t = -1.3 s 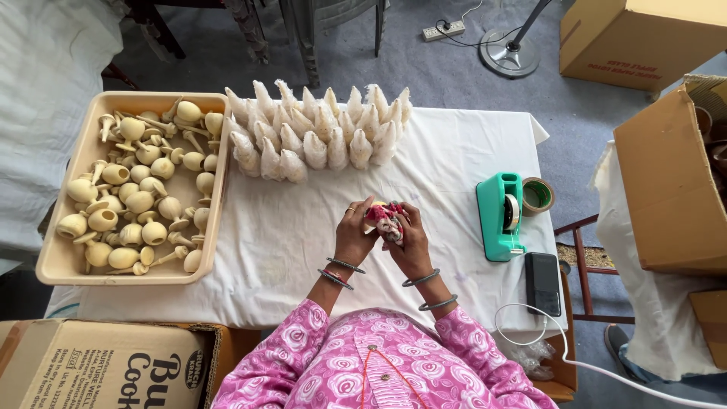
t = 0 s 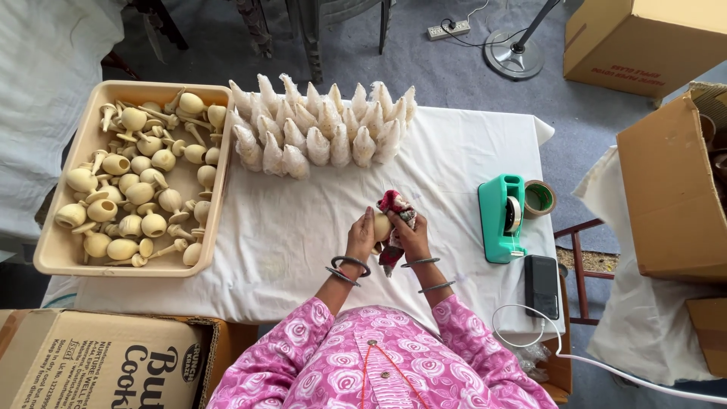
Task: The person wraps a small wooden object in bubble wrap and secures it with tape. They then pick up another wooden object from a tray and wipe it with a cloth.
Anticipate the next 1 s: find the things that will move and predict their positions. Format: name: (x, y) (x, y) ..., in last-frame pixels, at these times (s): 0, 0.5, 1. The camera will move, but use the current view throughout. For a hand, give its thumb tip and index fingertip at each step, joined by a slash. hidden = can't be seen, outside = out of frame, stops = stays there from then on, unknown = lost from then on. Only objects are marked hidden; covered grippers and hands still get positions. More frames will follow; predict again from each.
small wooden goblet-shaped piece: (382, 226) (367, 209) (376, 219)
left hand: (371, 210)/(384, 216) (371, 205)/(377, 199) (392, 229)/(376, 212)
right hand: (392, 213)/(390, 210) (380, 231)/(384, 218) (380, 239)/(383, 229)

